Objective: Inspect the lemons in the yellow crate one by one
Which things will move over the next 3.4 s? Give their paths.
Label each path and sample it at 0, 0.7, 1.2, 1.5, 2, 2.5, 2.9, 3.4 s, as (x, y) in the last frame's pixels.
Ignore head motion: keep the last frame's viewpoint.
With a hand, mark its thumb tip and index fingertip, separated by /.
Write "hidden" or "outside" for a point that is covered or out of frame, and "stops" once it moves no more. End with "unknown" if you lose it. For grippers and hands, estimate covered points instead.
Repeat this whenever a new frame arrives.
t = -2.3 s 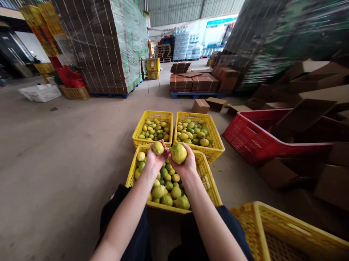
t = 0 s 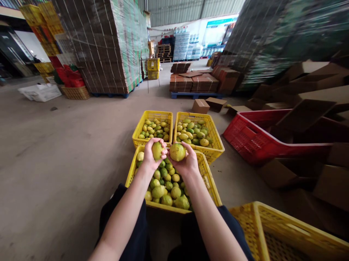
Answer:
small yellow lemon: (157, 151) (158, 151) (156, 150) (156, 147) (156, 146) (158, 143) (159, 135) (166, 141)
large yellow-green lemon: (177, 152) (176, 152) (174, 152) (174, 152) (174, 151) (175, 151) (183, 142) (182, 143)
left hand: (160, 140)/(160, 142) (162, 140)/(162, 143) (154, 143)/(157, 140) (151, 144)/(155, 139) (152, 143)/(157, 140) (154, 139)/(160, 139) (168, 138)/(156, 131) (174, 147)/(166, 134)
right hand: (181, 143)/(178, 142) (179, 144)/(177, 143) (180, 146)/(177, 144) (179, 147)/(177, 144) (179, 147)/(177, 144) (179, 146)/(177, 144) (177, 140)/(180, 139) (173, 146)/(182, 134)

